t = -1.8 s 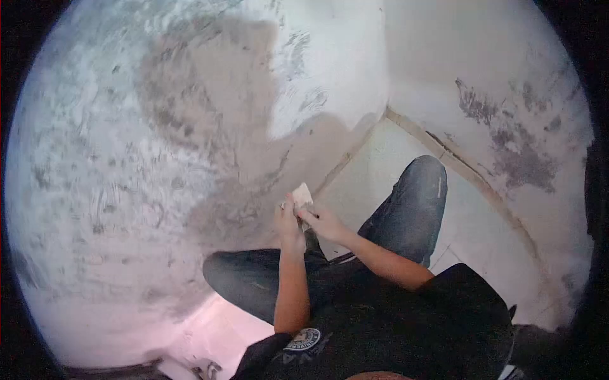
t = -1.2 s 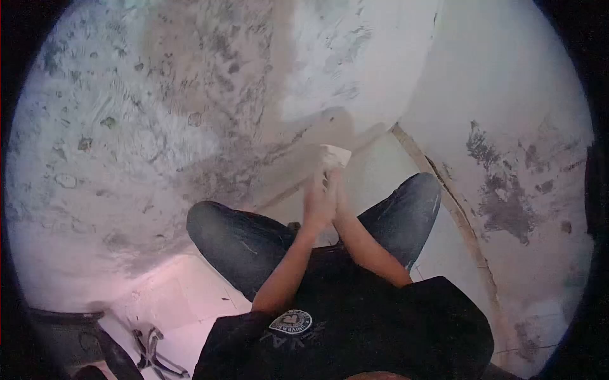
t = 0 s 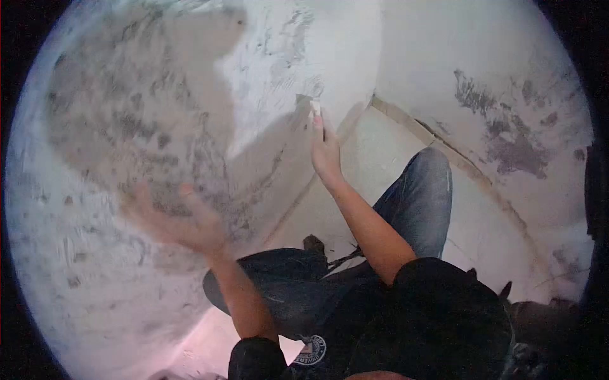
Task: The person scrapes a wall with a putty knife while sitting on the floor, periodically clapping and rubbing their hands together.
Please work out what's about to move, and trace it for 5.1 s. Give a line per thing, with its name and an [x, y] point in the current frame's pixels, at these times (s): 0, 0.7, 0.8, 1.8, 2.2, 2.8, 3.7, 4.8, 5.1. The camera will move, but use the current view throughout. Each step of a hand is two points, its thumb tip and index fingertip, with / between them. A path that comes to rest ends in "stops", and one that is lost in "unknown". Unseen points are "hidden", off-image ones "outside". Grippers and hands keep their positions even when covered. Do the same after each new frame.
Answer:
metal putty knife: [317, 114] [320, 92] [316, 95] [329, 86] [330, 175] [356, 139] [313, 108] stops
left hand: [186, 184]/[144, 180] [149, 179]/[102, 198] [149, 178]/[102, 197] [149, 179]/[105, 197] [236, 195]/[202, 181] [364, 135]/[379, 146] [326, 108]/[324, 123] [322, 111]/[316, 120] [323, 112]/[318, 119]
right hand: [315, 120]/[318, 112] [315, 94]/[324, 97] [315, 94]/[324, 95] [328, 83]/[333, 89] [337, 176]/[328, 165] [384, 173]/[375, 147] [319, 120]/[315, 119] [308, 119]/[324, 102] [311, 118]/[324, 101]

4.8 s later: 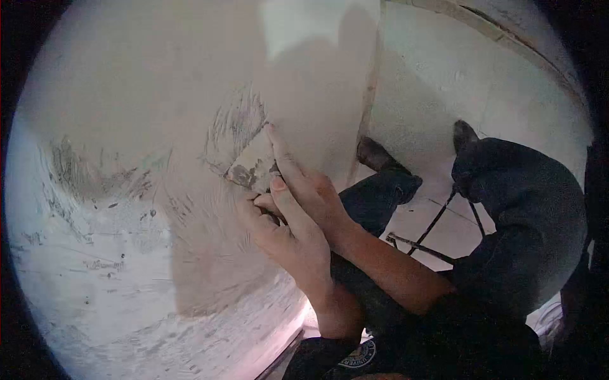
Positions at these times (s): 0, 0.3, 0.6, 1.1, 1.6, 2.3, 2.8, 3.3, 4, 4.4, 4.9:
metal putty knife: [256, 164] [259, 162] [256, 161] [262, 165] [261, 170] [261, 177] [261, 186] [272, 165] [371, 181] [414, 191] [404, 184]
left hand: [275, 181]/[278, 197] [281, 175]/[280, 194] [278, 170]/[275, 186] [279, 170]/[280, 194] [286, 176]/[285, 196] [283, 180]/[284, 196] [277, 186]/[277, 197] [285, 172]/[278, 180] [384, 230]/[375, 208] [394, 214]/[391, 193] [397, 191]/[386, 167]
right hand: [271, 187]/[280, 125] [273, 181]/[279, 122] [269, 177]/[275, 119] [269, 180]/[277, 123] [278, 177]/[283, 124] [272, 189]/[283, 130] [271, 192]/[276, 133] [272, 187]/[285, 122] [362, 205]/[380, 130] [421, 218]/[413, 172] [408, 216]/[400, 184]

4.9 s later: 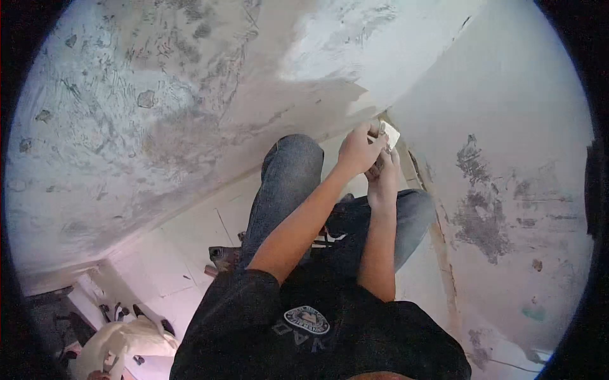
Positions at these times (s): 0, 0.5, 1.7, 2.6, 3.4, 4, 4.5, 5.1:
metal putty knife: [387, 137] [359, 89] [337, 91] [334, 95] [359, 83] [338, 96] [340, 91] [343, 80]
left hand: [385, 136]/[376, 133] [349, 92]/[351, 101] [345, 94]/[334, 97] [338, 100]/[327, 104] [349, 102]/[343, 105] [357, 104]/[348, 109] [358, 103]/[349, 106] [349, 93]/[334, 86]
right hand: [384, 146]/[381, 139] [365, 96]/[352, 96] [328, 104]/[334, 100] [327, 98]/[337, 91] [137, 43]/[136, 24] [68, 228]/[60, 217] [80, 201]/[74, 197] [332, 83]/[351, 77]

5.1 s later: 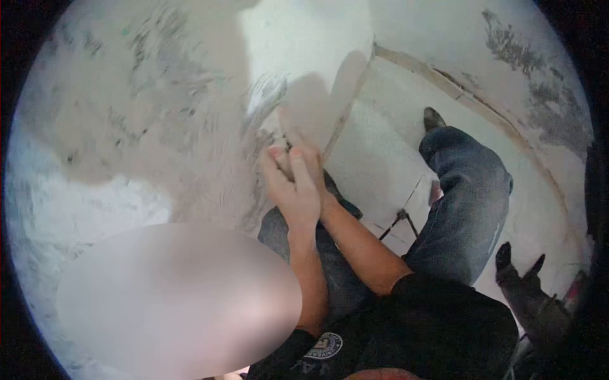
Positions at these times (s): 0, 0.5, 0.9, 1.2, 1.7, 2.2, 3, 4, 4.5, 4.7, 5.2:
metal putty knife: [274, 132] [282, 118] [280, 110] [283, 109] [279, 117] [278, 120] [364, 118] [334, 190] [305, 252] [305, 206] [240, 169]
left hand: [287, 151]/[273, 146] [297, 133]/[282, 133] [296, 132]/[280, 131] [297, 129]/[287, 132] [293, 137]/[283, 142] [293, 137]/[281, 141] [372, 184]/[349, 160] [308, 331]/[312, 241] [315, 294]/[307, 221] [320, 235]/[303, 185] [235, 189]/[250, 166]
right hand: [265, 150]/[282, 112] [272, 134]/[296, 97] [271, 132]/[297, 94] [272, 132]/[298, 94] [270, 140]/[296, 102] [267, 142]/[294, 100] [357, 136]/[337, 128] [327, 264]/[323, 231] [319, 271]/[303, 244] [317, 219]/[303, 197] [248, 186]/[249, 140]

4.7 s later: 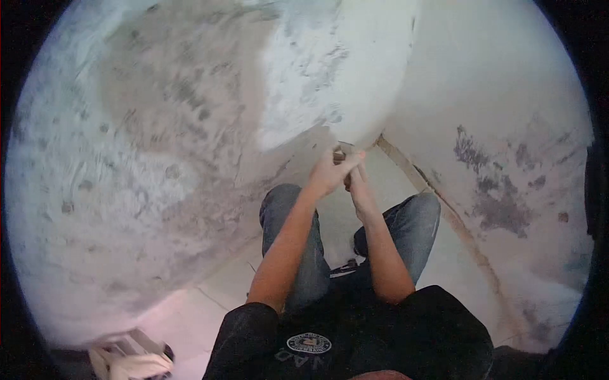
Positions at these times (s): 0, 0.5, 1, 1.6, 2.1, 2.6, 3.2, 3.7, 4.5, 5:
metal putty knife: [345, 152] [321, 121] [317, 120] [324, 114] [321, 119] [316, 122] [325, 122] [324, 119] [323, 118] [325, 124]
left hand: [362, 152]/[342, 149] [325, 121]/[321, 125] [325, 132]/[315, 132] [331, 136]/[313, 125] [327, 135]/[312, 123] [323, 134]/[311, 126] [328, 134]/[314, 125] [336, 130]/[309, 120] [332, 135]/[305, 122] [328, 133]/[308, 122]
right hand: [349, 160]/[340, 153] [314, 133]/[333, 113] [305, 129]/[331, 113] [314, 121]/[337, 109] [314, 125]/[333, 113] [316, 126]/[333, 114] [315, 127]/[336, 115] [314, 124]/[332, 115] [312, 124]/[334, 113] [319, 126]/[332, 125]

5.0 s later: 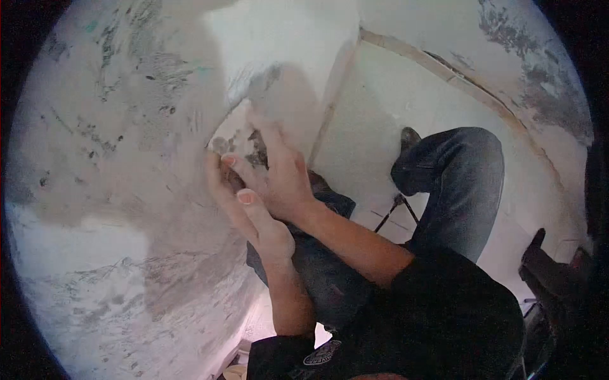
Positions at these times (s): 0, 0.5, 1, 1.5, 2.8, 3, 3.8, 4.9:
metal putty knife: [237, 136] [254, 108] [289, 83] [419, 98] [293, 143] [269, 134] [263, 109] [257, 114]
left hand: [237, 190]/[211, 156] [245, 190]/[219, 149] [245, 176]/[224, 139] [400, 194]/[386, 162] [272, 239]/[248, 199] [268, 229]/[237, 185] [256, 247]/[229, 195] [261, 253]/[246, 201]
right hand: [233, 143]/[258, 112] [247, 114]/[271, 96] [277, 88]/[294, 79] [427, 99]/[395, 97] [301, 145]/[282, 143] [275, 144]/[273, 124] [258, 120]/[283, 99] [261, 121]/[277, 101]

